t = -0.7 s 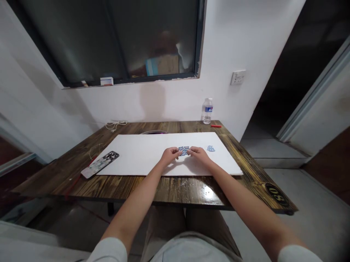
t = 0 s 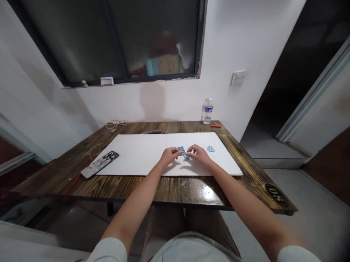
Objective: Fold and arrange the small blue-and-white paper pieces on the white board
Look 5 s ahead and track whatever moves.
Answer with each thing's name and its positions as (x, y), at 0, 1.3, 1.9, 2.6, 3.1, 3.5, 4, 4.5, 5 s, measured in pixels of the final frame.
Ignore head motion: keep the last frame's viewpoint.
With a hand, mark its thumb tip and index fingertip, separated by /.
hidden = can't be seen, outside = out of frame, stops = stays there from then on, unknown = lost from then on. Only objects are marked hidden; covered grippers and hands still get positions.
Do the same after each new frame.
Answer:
right hand: (185, 153)/(188, 154) (184, 154)/(188, 156) (186, 153)/(189, 155) (185, 154)/(188, 157) (186, 154)/(190, 160) (185, 151)/(189, 155) (187, 155)/(190, 158) (185, 160)/(185, 158) (184, 155)/(188, 155)

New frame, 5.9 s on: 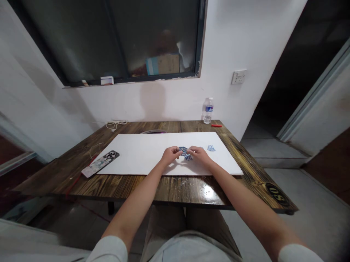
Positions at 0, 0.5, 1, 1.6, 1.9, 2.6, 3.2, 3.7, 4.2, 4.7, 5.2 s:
right hand: (185, 151)/(187, 156) (190, 157)/(189, 152) (187, 159)/(187, 153) (186, 153)/(188, 153) (190, 148)/(192, 151) (192, 151)/(193, 150) (185, 153)/(189, 156) (184, 153)/(188, 154) (185, 153)/(189, 156) (183, 157)/(188, 158) (185, 152)/(189, 154)

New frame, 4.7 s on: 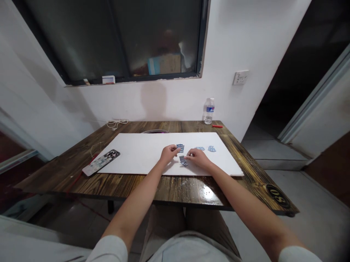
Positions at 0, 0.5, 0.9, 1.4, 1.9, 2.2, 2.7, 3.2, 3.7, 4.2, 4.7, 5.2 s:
right hand: (183, 157)/(188, 158) (185, 152)/(189, 154) (187, 151)/(188, 155) (184, 157)/(189, 159) (185, 152)/(189, 154) (186, 150)/(188, 154) (186, 155)/(188, 158) (185, 157)/(189, 158) (186, 152)/(188, 154) (187, 151)/(189, 154) (187, 149)/(190, 153) (183, 155)/(188, 158)

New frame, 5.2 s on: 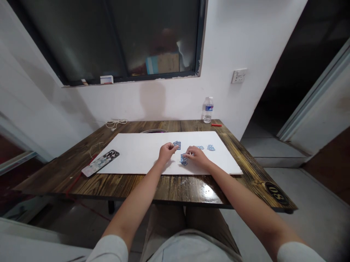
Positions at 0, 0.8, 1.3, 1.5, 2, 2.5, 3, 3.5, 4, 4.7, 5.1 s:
right hand: (182, 154)/(187, 158) (187, 147)/(191, 152) (186, 149)/(190, 153) (188, 147)/(190, 151) (185, 154)/(188, 156) (184, 157)/(185, 156) (183, 160)/(181, 157) (184, 152)/(185, 150) (185, 152)/(189, 156) (192, 143)/(195, 149) (189, 146)/(192, 152)

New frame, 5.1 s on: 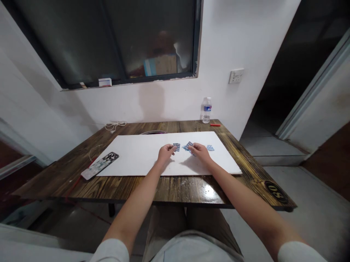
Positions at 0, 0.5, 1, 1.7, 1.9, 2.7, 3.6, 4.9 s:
blue-and-white patterned paper sheet: (177, 147) (183, 153) hidden hidden hidden hidden hidden hidden
small blue-and-white paper piece: (189, 146) (185, 153) (190, 146) (190, 152) (194, 149) hidden hidden hidden
left hand: (177, 146)/(175, 149) (185, 154)/(183, 157) (179, 149)/(179, 150) (176, 148)/(177, 148) (177, 148)/(178, 150) (186, 160)/(187, 163) (183, 155)/(184, 154) (180, 152)/(182, 152)
right hand: (188, 146)/(192, 152) (183, 153)/(188, 157) (191, 146)/(192, 150) (186, 153)/(186, 157) (193, 149)/(192, 147) (196, 151)/(196, 153) (189, 149)/(187, 152) (200, 148)/(198, 150)

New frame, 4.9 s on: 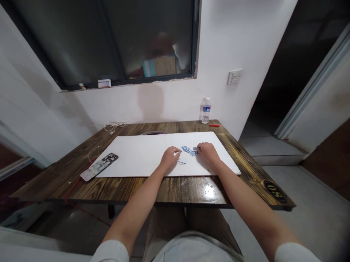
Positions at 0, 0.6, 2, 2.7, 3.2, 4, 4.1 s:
left hand: (179, 153)/(182, 153) (184, 154)/(184, 154) (177, 151)/(178, 152) (185, 160)/(187, 158) (182, 156)/(182, 157) (179, 153)/(181, 154) (180, 154)/(182, 155)
right hand: (200, 148)/(198, 150) (186, 154)/(184, 154) (198, 146)/(196, 146) (190, 153)/(186, 148) (190, 152)/(187, 149) (190, 150)/(187, 149) (191, 148)/(187, 146)

